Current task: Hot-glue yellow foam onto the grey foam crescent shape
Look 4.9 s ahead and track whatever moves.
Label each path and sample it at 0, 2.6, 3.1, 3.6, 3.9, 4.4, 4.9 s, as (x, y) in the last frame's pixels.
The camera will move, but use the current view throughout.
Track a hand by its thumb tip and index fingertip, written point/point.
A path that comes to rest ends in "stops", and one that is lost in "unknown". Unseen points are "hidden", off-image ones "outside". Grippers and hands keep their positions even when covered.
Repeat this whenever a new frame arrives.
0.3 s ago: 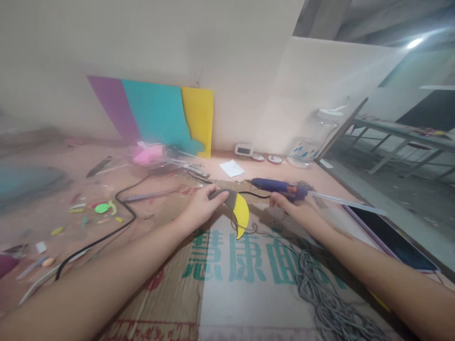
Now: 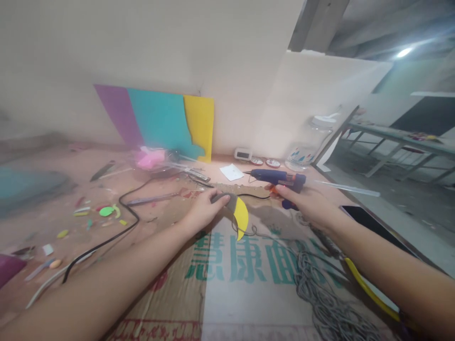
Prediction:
yellow and grey crescent: (238, 208) (239, 216) (240, 218) (239, 218) (240, 220) (238, 211) (237, 199)
blue hot glue gun: (282, 179) (248, 169) stops
left hand: (229, 196)/(224, 203) (233, 199)/(228, 207) (234, 201)/(231, 209) (235, 202)/(230, 210) (236, 203)/(230, 213) (233, 196)/(229, 200) (231, 198)/(229, 205)
right hand: (276, 186)/(269, 188) (264, 191)/(259, 191) (255, 208)/(248, 207) (252, 210)/(244, 209) (251, 210)/(243, 209) (242, 219)/(243, 222) (246, 215)/(241, 220)

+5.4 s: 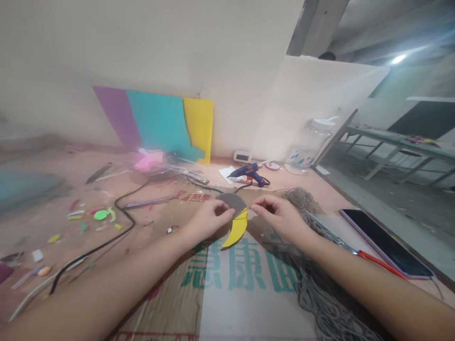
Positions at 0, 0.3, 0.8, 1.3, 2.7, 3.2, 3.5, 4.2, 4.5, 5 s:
yellow and grey crescent: (239, 211) (240, 211) (242, 216) (243, 218) (240, 223) (240, 222) (240, 222) (242, 217) (243, 217) (246, 223)
loose grey yarn: (322, 303) (323, 305) (327, 311) (334, 319) (335, 322) (335, 320) (334, 320) (330, 311) (329, 309) (333, 316)
left hand: (235, 210)/(230, 219) (234, 209)/(228, 218) (238, 215)/(230, 225) (240, 214)/(232, 224) (243, 220)/(241, 222) (242, 216)/(236, 223) (242, 216)/(237, 223) (241, 209)/(231, 218) (229, 195)/(224, 209) (235, 204)/(230, 211)
right hand: (252, 207)/(251, 211) (252, 208)/(252, 211) (251, 208)/(251, 210) (249, 214)/(250, 217) (246, 217)/(249, 222) (250, 209)/(249, 217) (249, 213)/(249, 215) (248, 214)/(249, 219) stops

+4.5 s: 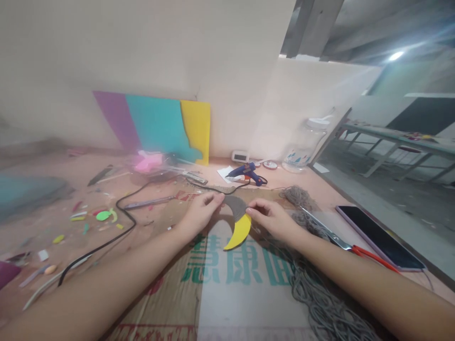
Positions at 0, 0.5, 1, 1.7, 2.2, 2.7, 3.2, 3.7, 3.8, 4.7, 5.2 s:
yellow and grey crescent: (240, 215) (242, 220) (245, 220) (244, 217) (245, 219) (243, 218) (243, 209) (242, 218) (242, 218) (243, 230) (243, 231)
loose grey yarn: (320, 298) (323, 304) (325, 309) (335, 322) (337, 324) (338, 326) (340, 327) (340, 326) (341, 327) stops
left hand: (226, 194)/(222, 208) (232, 202)/(227, 209) (232, 202)/(221, 217) (231, 203)/(225, 214) (231, 203)/(224, 214) (231, 203)/(224, 215) (228, 201)/(226, 208) (234, 216)/(240, 206) (234, 217)/(239, 207) (240, 226)/(239, 217) (242, 228)/(234, 218)
right hand: (246, 211)/(247, 215) (245, 212)/(248, 218) (245, 211)/(248, 217) (279, 205)/(269, 202) unknown

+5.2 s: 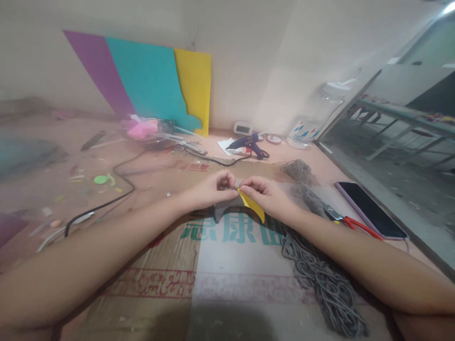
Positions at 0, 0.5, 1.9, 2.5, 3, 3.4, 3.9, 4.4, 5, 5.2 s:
yellow and grey crescent: (241, 199) (242, 199) (233, 174) (237, 176) (234, 173) (234, 174) (241, 173) (239, 186) (236, 190) (236, 190)
loose grey yarn: (321, 279) (320, 278) (314, 274) (316, 273) (316, 273) (317, 272) (313, 265) (314, 266) stops
left hand: (240, 195)/(233, 187) (240, 185)/(239, 189) (227, 172)/(223, 183) (229, 172)/(225, 180) (229, 171)/(226, 173) (228, 168)/(223, 175) (228, 162)/(219, 161) (230, 170)/(225, 176) (236, 178)/(232, 184) (238, 180)/(233, 188)
right hand: (241, 188)/(240, 192) (245, 182)/(245, 189) (244, 189)/(249, 190) (250, 178)/(250, 180) (273, 166)/(264, 165) (254, 181)/(250, 166) (245, 177)/(247, 179) (250, 174)/(244, 175) (244, 181)/(246, 188) (243, 182)/(245, 188)

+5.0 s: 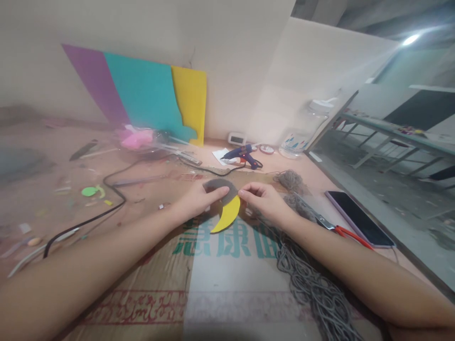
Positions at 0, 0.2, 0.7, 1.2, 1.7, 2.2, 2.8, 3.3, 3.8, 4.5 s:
yellow and grey crescent: (230, 202) (231, 201) (231, 202) (230, 205) (228, 207) (229, 202) (232, 186) (228, 179) (224, 177) (225, 175)
blue hot glue gun: (242, 152) (242, 152) (242, 152) (242, 152) (242, 152) (242, 152) (242, 152) (242, 152) (242, 152) (250, 146)
loose grey yarn: (310, 281) (310, 281) (310, 283) (310, 283) (309, 281) (309, 282) (308, 286) (293, 260) stops
left hand: (231, 189)/(226, 195) (232, 191)/(228, 200) (231, 192)/(228, 199) (230, 193)/(227, 200) (231, 196)/(228, 203) (229, 190)/(223, 199) (231, 188)/(223, 199) (228, 183)/(222, 183) (222, 178)/(216, 182) (222, 176)/(216, 178)
right hand: (238, 192)/(240, 199) (237, 193)/(239, 199) (239, 190)/(240, 198) (241, 194)/(236, 194) (240, 199)/(235, 199) (239, 195)/(236, 197) (241, 203)/(237, 202) (276, 188)/(266, 193) (258, 165)/(260, 162) (248, 156)/(249, 158)

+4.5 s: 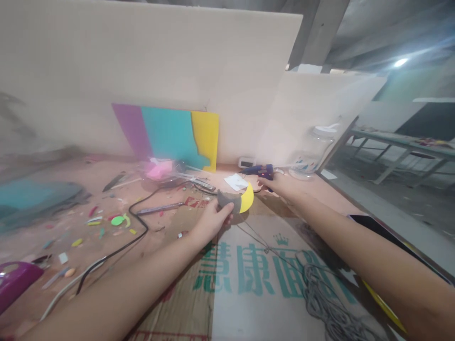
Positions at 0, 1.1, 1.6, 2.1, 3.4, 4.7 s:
blue hot glue gun: (261, 172) (276, 213) (274, 214) (275, 214) (275, 214) (277, 211)
right hand: (259, 181)/(260, 183) (267, 219)/(267, 217) (264, 221)/(267, 219) (264, 221)/(268, 219) (265, 220)/(270, 221) (265, 217)/(268, 213)

